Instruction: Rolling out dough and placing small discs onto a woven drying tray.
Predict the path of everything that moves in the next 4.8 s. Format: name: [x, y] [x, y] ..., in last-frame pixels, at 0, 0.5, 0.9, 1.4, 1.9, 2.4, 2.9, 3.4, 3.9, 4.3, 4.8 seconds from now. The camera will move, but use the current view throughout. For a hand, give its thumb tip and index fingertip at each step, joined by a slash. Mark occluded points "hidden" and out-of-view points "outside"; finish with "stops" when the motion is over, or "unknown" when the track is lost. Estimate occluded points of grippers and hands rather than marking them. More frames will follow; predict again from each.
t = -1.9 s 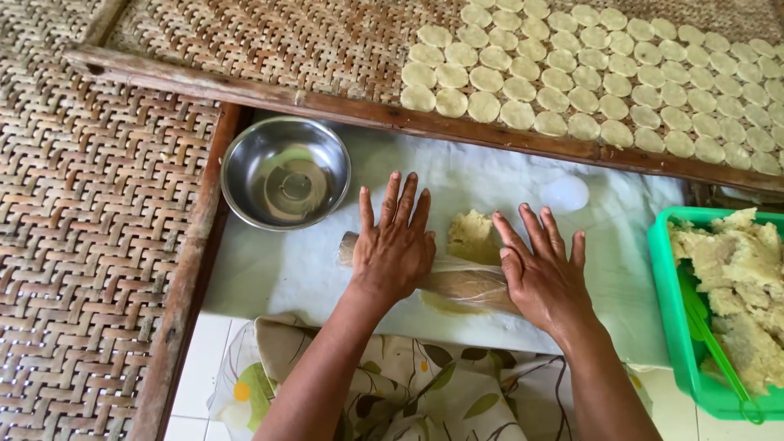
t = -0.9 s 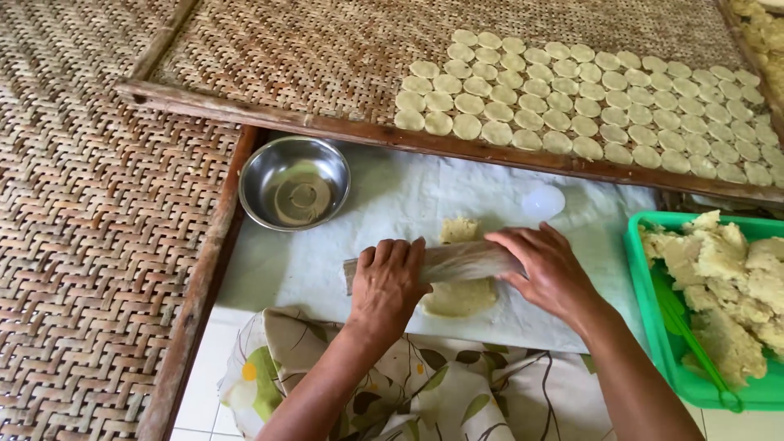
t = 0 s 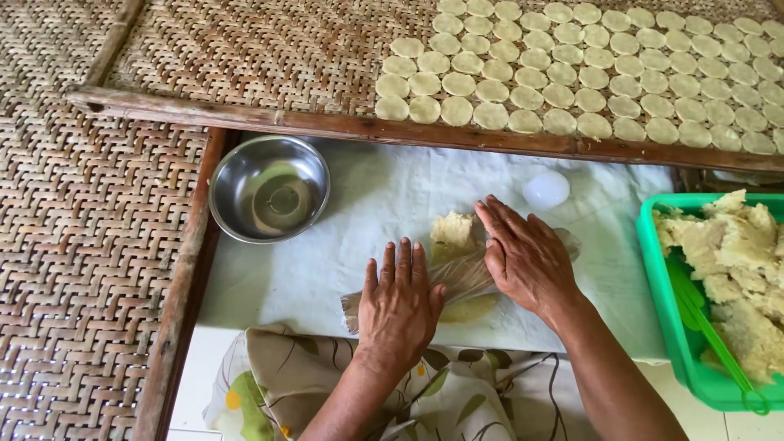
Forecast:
plastic-wrapped wooden rolling pin: [461, 278] [468, 293] [467, 307] [462, 275] [468, 338] [465, 284] [465, 289] [465, 317] [463, 255] [464, 219] [464, 260]
left hand: [439, 286]/[413, 244] [445, 316]/[428, 265] [438, 333]/[431, 275] [437, 271]/[420, 225] [407, 338]/[425, 288] [437, 275]/[425, 224] [427, 274]/[414, 232] [427, 316]/[408, 263] [427, 226]/[416, 180] [423, 172]/[415, 126] [430, 238]/[417, 191]
right hand: [493, 244]/[483, 204] [510, 277]/[510, 233] [504, 309]/[518, 263] [496, 266]/[501, 223] [490, 364]/[498, 304] [496, 264]/[488, 227] [500, 272]/[491, 234] [500, 310]/[501, 267] [495, 218]/[488, 180] [486, 168]/[483, 133] [481, 234]/[486, 190]

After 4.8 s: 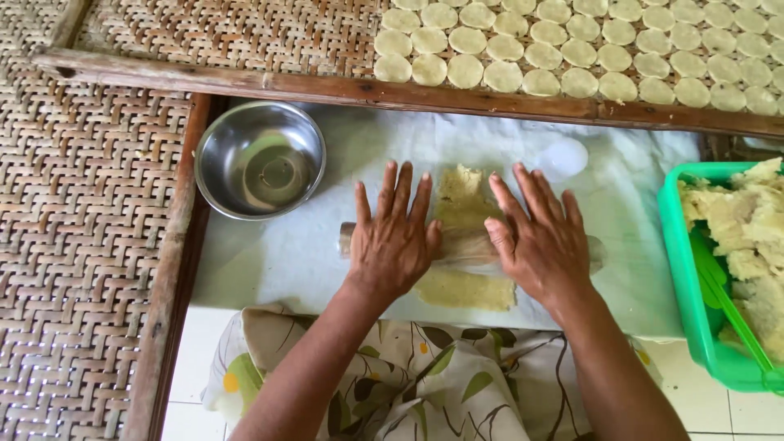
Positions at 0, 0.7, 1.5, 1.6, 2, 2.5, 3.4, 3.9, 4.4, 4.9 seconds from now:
plastic-wrapped wooden rolling pin: [470, 247] [463, 313] [462, 227] [464, 220] [460, 277] [449, 290] [449, 302] [443, 296] [442, 293] [438, 290]
green plastic spatula: [729, 306] [729, 306] [729, 306] [729, 306] [729, 306] [729, 306] [722, 313] outside [520, 245] [510, 242]
left hand: [434, 223]/[421, 173] [407, 327]/[414, 270] [423, 187]/[422, 129] [420, 166]/[421, 106] [419, 279]/[405, 221] [415, 313]/[395, 259] [415, 322]/[397, 267] [418, 317]/[397, 263] stops
right hand: [489, 220]/[497, 173] [484, 338]/[484, 283] [484, 188]/[480, 148] [484, 176]/[482, 135] [474, 279]/[485, 219] [484, 234]/[449, 228] [710, 322]/[731, 294] [757, 318]/[764, 307] [478, 247]/[467, 208] [473, 245]/[469, 203]

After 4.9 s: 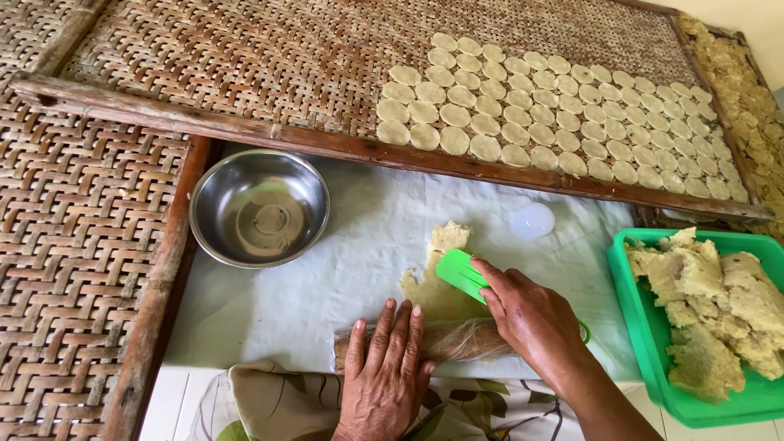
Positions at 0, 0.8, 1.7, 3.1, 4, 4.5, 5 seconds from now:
green plastic spatula: [496, 290] [496, 286] [499, 278] [504, 288] [496, 285] [487, 284] [484, 265]
right hand: [483, 296]/[477, 255] [483, 290]/[479, 246] [483, 280]/[485, 239] [482, 289]/[478, 247] [473, 283]/[473, 244] [463, 283]/[461, 244] [461, 261]/[464, 223]

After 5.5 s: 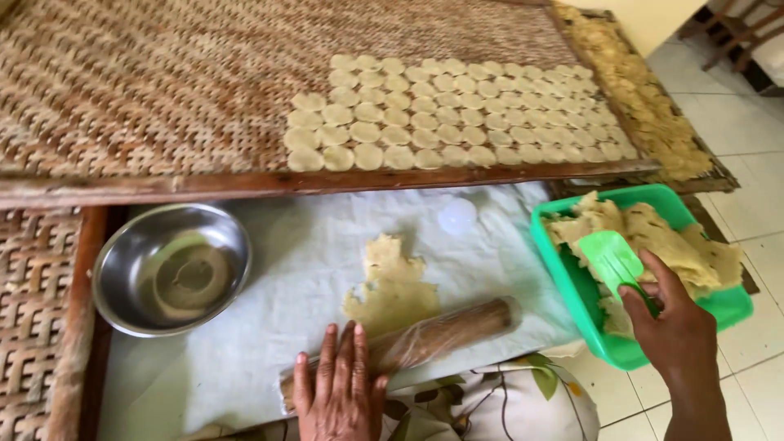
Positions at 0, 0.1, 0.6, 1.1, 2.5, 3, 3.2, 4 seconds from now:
plastic-wrapped wooden rolling pin: [404, 349] [405, 349] [409, 349] [411, 348] [409, 357] [412, 356] [410, 356] [417, 256]
green plastic spatula: [637, 289] [643, 284] [607, 226] [635, 264] [620, 216] [618, 238] [627, 279] [641, 319]
left hand: [387, 377]/[357, 327] [385, 376]/[357, 327] [381, 376]/[358, 330] [383, 375]/[359, 327] [384, 380]/[358, 332] [386, 382]/[360, 333] [385, 387]/[360, 330] [385, 244]/[371, 210]
right hand: [615, 288]/[637, 250] [630, 286]/[651, 251] [594, 226]/[589, 192] [623, 264]/[614, 229] [611, 208]/[597, 186] [610, 239]/[612, 221] [616, 282]/[622, 261] [453, 283]/[441, 230]

